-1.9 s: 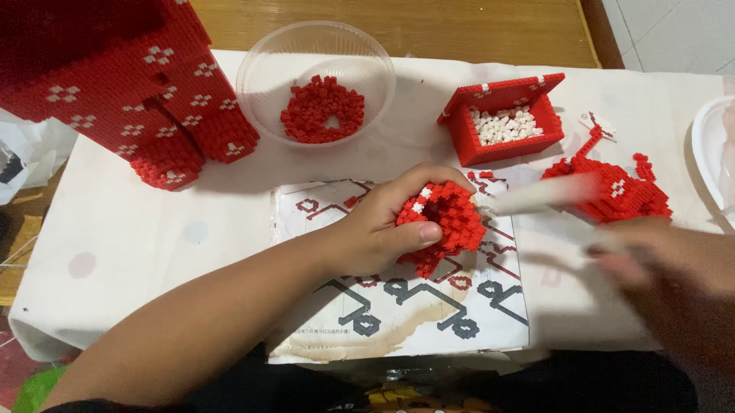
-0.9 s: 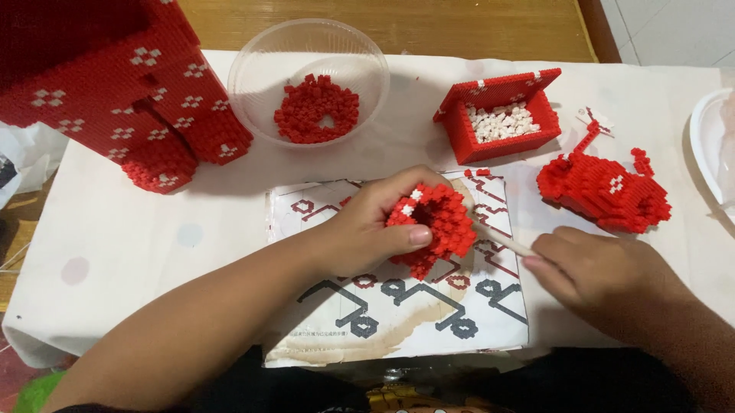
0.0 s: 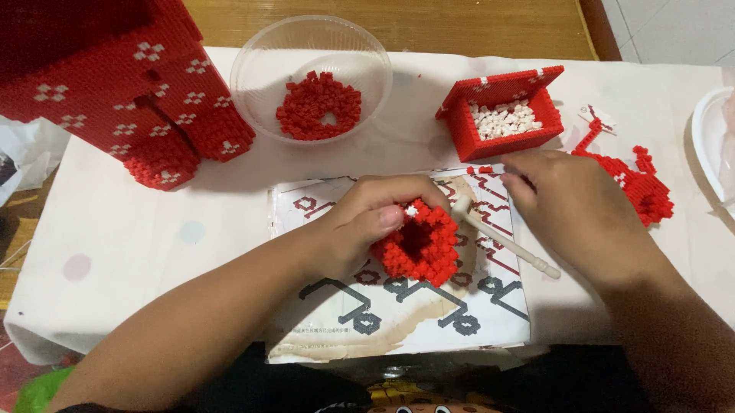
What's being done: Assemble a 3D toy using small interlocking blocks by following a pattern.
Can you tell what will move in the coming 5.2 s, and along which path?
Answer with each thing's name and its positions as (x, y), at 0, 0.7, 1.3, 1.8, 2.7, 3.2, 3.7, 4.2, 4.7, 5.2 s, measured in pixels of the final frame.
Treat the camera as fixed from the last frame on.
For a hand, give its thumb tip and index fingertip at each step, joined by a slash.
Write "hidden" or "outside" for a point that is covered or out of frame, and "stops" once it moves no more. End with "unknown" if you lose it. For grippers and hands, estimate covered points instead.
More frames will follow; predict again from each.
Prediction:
hollow red block piece with two white studs: (418, 242) (418, 238) (437, 215) (444, 218) (444, 216) (430, 231) (429, 241) (423, 232) (425, 231) (431, 255)
long red block piece with white flower marks: (629, 187) (601, 192) (526, 235) (526, 239) (620, 182) (613, 207) stops
small red brick: (486, 170) (486, 170) (486, 170) (486, 170) (486, 170) (486, 170) (486, 166) (489, 188) (493, 216) (499, 254)
left hand: (402, 209)/(445, 221) (405, 205)/(443, 214) (430, 208)/(449, 190) (441, 231)/(453, 193) (449, 241)/(453, 194) (430, 222)/(449, 212) (423, 227)/(456, 215) (424, 225)/(452, 217) (426, 222)/(436, 209) (432, 232)/(458, 238)
right hand: (508, 177)/(517, 187) (578, 214)/(621, 165) (468, 279)/(548, 211) (467, 292)/(552, 219) (583, 211)/(640, 154) (550, 179)/(551, 159) (494, 173)/(498, 178) (458, 271)/(460, 257) (456, 267)/(454, 256) (494, 250)/(501, 240)

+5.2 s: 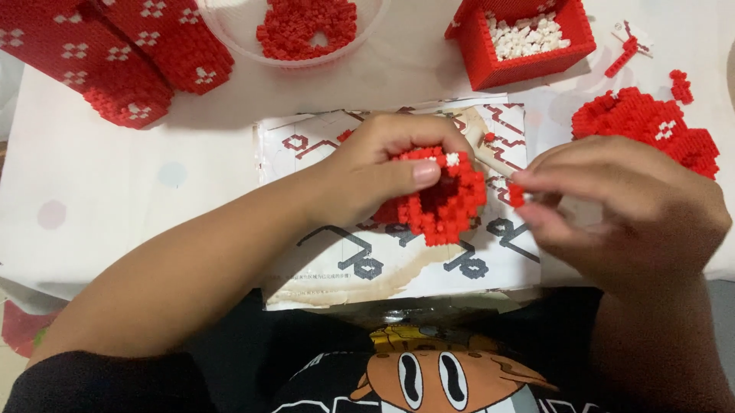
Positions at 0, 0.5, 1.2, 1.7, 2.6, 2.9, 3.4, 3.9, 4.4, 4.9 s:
small white mallet: (494, 162) (494, 162) (494, 162) (494, 162) (494, 162) (494, 162) (494, 162) (530, 173) (629, 195) (610, 207)
small red brick: (517, 194) (475, 192) (477, 193) (481, 190) (474, 180) (473, 182) hidden hidden hidden hidden
left hand: (442, 166)/(471, 176) (445, 172)/(471, 181) (449, 173)/(472, 184) (452, 168)/(475, 181) (441, 160)/(468, 177) (443, 161)/(467, 182) (433, 153)/(462, 170) (437, 166)/(456, 174) (424, 153)/(440, 177) (424, 156)/(444, 180)
right hand: (509, 191)/(519, 178) (481, 222)/(484, 198) (482, 229)/(484, 200) (484, 225)/(489, 199) (481, 216)/(487, 188) (480, 219)/(485, 192) (545, 201)/(552, 156) (552, 197)/(563, 178) (660, 232)/(636, 222) (671, 232)/(668, 213)

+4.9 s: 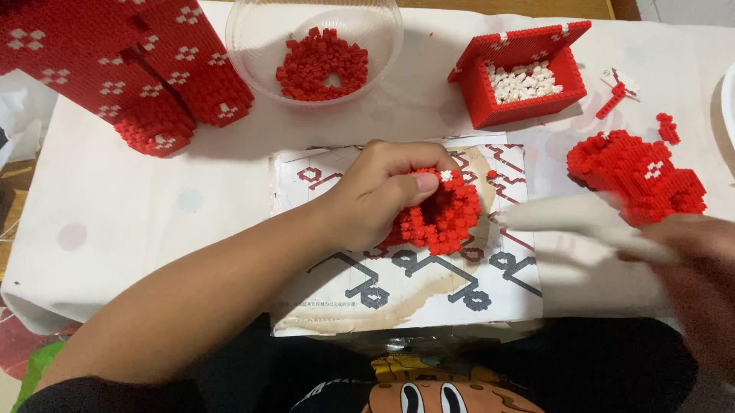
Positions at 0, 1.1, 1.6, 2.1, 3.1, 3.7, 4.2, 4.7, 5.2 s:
hollow red block piece with two white studs: (439, 212) (438, 211) (438, 211) (403, 175) (460, 175) (477, 185) (482, 190) (484, 190) (476, 191)
long red block piece with white flower marks: (636, 174) (636, 174) (636, 174) (636, 174) (620, 169) (572, 218) (553, 222) (560, 217) (552, 221)
small white mallet: (597, 227) (582, 224) (575, 220) (608, 188) (520, 219) stops
left hand: (429, 178)/(446, 199) (428, 177)/(443, 198) (430, 175)/(452, 194) (392, 107)/(443, 159) (433, 181)/(455, 140) (445, 228)/(455, 147) (460, 237)/(492, 155) (463, 238)/(489, 158) (460, 256)/(488, 158)
right hand: (658, 254)/(654, 236) (633, 256)/(603, 253) (618, 257)/(585, 245) (668, 231)/(619, 227) (587, 187)/(659, 120) (529, 259)/(608, 165) (509, 269)/(584, 184) (549, 254)/(609, 166) (516, 260)/(614, 188)

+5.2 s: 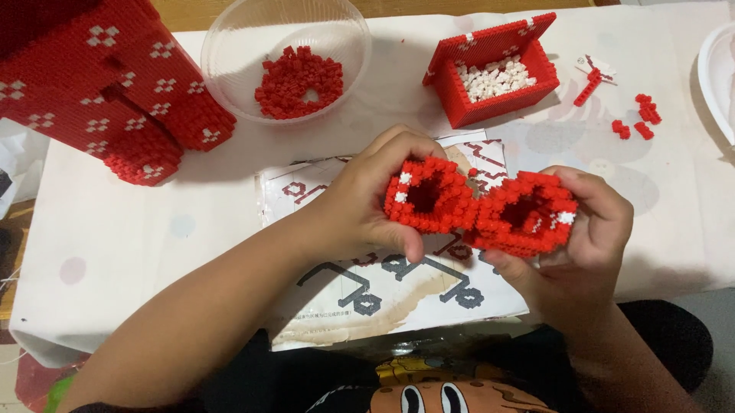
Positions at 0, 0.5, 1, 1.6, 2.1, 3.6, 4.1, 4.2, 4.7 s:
hollow red block piece with two white studs: (430, 195) (428, 197) (421, 178) (406, 196) (415, 222) (403, 213) (412, 234) stops
long red block piece with white flower marks: (524, 215) (520, 222) (579, 173) (597, 191) stops
small red brick: (644, 131) (644, 131) (644, 131) (644, 131) (646, 134) (632, 162) (451, 231) stops
left hand: (415, 260)/(442, 161) (412, 261)/(439, 162) (430, 209)/(422, 150) (410, 195)/(419, 167) (419, 216)/(448, 183) (414, 219)/(415, 197) (406, 217)/(435, 206) (407, 216)/(434, 208) (407, 216)/(432, 211)
right hand: (489, 257)/(573, 178) (483, 267)/(571, 190) (551, 208)/(622, 126) (687, 146)/(690, 108) (644, 145)/(643, 127) (632, 167)/(640, 148) (458, 249)/(464, 211) (454, 248)/(458, 211) (458, 253)/(460, 213)

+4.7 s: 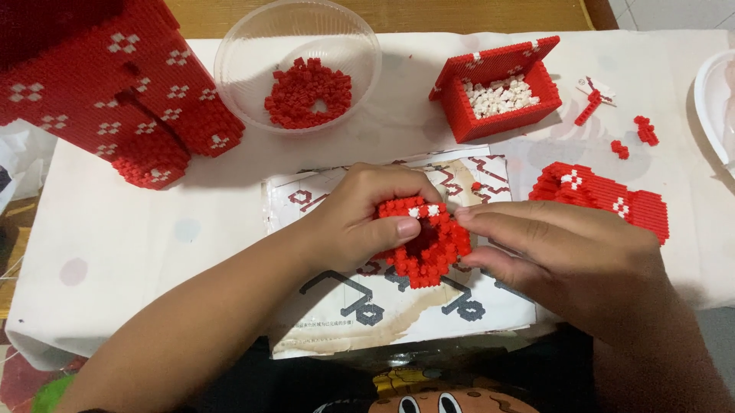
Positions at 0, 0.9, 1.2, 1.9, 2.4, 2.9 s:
left hand: (421, 220)/(441, 217) (428, 230)/(447, 219) (432, 230)/(450, 219) (415, 241)/(441, 208) (420, 269)/(437, 206) (422, 257)/(439, 207)
right hand: (465, 259)/(469, 219) (476, 261)/(475, 235) (480, 267)/(474, 251) (479, 254)/(462, 211) (463, 266)/(461, 231) (463, 258)/(468, 220)

